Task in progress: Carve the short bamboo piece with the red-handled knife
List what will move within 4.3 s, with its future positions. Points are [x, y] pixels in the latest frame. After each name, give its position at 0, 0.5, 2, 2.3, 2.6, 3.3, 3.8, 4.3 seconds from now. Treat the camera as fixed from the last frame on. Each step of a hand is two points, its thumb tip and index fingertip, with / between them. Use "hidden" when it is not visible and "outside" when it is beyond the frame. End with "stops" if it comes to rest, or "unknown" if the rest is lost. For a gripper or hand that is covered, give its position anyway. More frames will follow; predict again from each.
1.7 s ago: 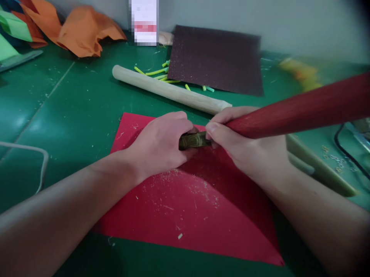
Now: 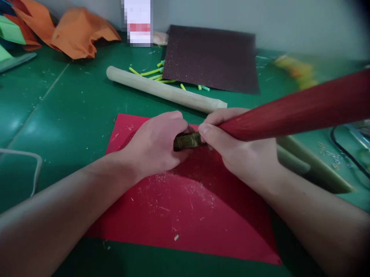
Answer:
red-handled carving knife: [286, 115] [282, 114] [281, 114] [283, 114] [281, 112] [280, 111] [280, 114] [278, 118]
right hand: [200, 127]/[210, 141] [200, 124]/[209, 139] [200, 123]/[207, 136] [200, 126]/[207, 142] [199, 127]/[207, 143] [202, 121]/[208, 133] [199, 126]/[208, 138] [197, 132]/[207, 147]

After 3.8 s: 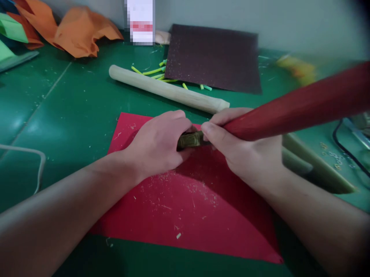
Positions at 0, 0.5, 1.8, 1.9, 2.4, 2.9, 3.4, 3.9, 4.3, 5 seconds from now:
red-handled carving knife: [286, 112] [284, 117] [288, 121] [290, 122] [292, 118] [297, 117] [294, 123] [290, 128] [294, 119] [293, 118]
right hand: [203, 125]/[212, 137] [201, 131]/[211, 145] [202, 132]/[214, 147] [202, 132]/[213, 146] [205, 130]/[217, 147] [207, 123]/[217, 140] [203, 127]/[215, 143] [201, 135]/[215, 150] [206, 125]/[216, 142] [206, 124]/[214, 140]

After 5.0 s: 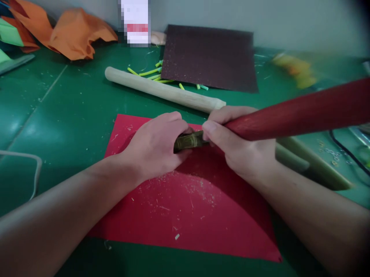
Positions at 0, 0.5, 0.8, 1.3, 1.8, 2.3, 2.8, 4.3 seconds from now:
red-handled carving knife: [286, 118] [286, 124] [285, 121] [289, 127] [277, 120] [278, 115] [281, 116] [280, 122]
left hand: [188, 146]/[181, 144] [188, 146]/[183, 143] [188, 146]/[182, 143] [188, 144]/[190, 139] stops
right hand: [201, 124]/[210, 141] [199, 128]/[210, 144] [201, 123]/[209, 140] [203, 126]/[212, 143] [194, 128]/[204, 141] [200, 124]/[211, 139] [202, 125]/[213, 140] [200, 130]/[212, 146]

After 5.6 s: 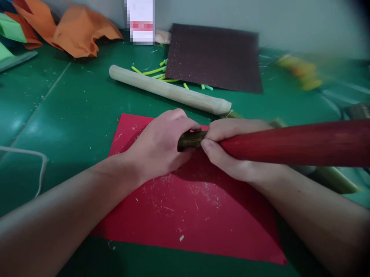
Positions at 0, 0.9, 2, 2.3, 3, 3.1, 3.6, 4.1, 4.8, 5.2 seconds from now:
red-handled carving knife: [286, 145] [288, 130] [304, 142] [282, 154] [171, 96] [151, 86] [161, 112] [146, 104] [144, 106] [150, 111]
short green bamboo piece: [192, 140] [192, 140] hidden hidden [190, 140] [193, 141] [210, 137] [190, 137] [190, 142] [194, 144]
left hand: [195, 146]/[198, 134] [192, 146]/[196, 137] [218, 156]/[249, 134] [244, 167]/[262, 138] unknown
right hand: [202, 141]/[214, 155] [213, 124]/[219, 142] [202, 139]/[212, 140] [201, 148]/[209, 149] [202, 142]/[204, 130] [211, 134]/[209, 130] [228, 122]/[225, 126] [196, 141]/[192, 132] [188, 148]/[184, 137] [191, 148]/[184, 136]

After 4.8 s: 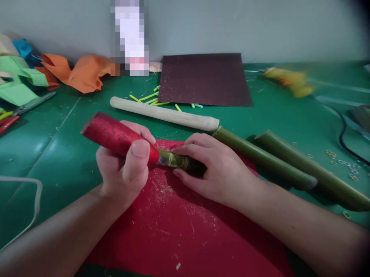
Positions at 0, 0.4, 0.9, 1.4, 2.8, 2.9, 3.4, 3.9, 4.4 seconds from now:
red-handled carving knife: [124, 142] [133, 143] [127, 143] [131, 137] [133, 132] [135, 132] [137, 139] [135, 137] [133, 134]
short green bamboo piece: [179, 162] [182, 163] [180, 165] [179, 167] [178, 172] [178, 172] [183, 172] [181, 174] [179, 174]
left hand: [147, 137]/[153, 143] [175, 143]/[168, 153] [171, 145]/[166, 157] [170, 140]/[165, 157] [173, 139]/[166, 160] [173, 138]/[165, 162] [183, 148]/[169, 165] [176, 143]/[167, 162] [174, 140]/[166, 161]
right hand: [177, 168]/[174, 157] [179, 167]/[174, 156] [178, 172]/[175, 160] [178, 174]/[173, 161] [174, 177]/[171, 166] [174, 178]/[171, 166] [174, 174]/[174, 166] [179, 179]/[175, 171] [176, 179]/[173, 169]

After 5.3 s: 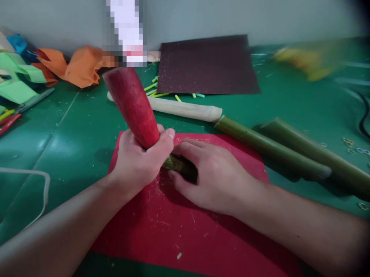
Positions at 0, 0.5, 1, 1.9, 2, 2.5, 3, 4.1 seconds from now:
red-handled carving knife: [138, 115] [141, 117] [143, 119] [145, 121] [126, 129] [146, 125] [139, 121] [123, 122]
left hand: [170, 135]/[157, 155] [175, 132]/[163, 151] [176, 137]/[160, 158] [181, 139]/[170, 154] [179, 134]/[169, 146] [177, 143]/[163, 162] [180, 140]/[166, 156] [177, 131]/[168, 147]

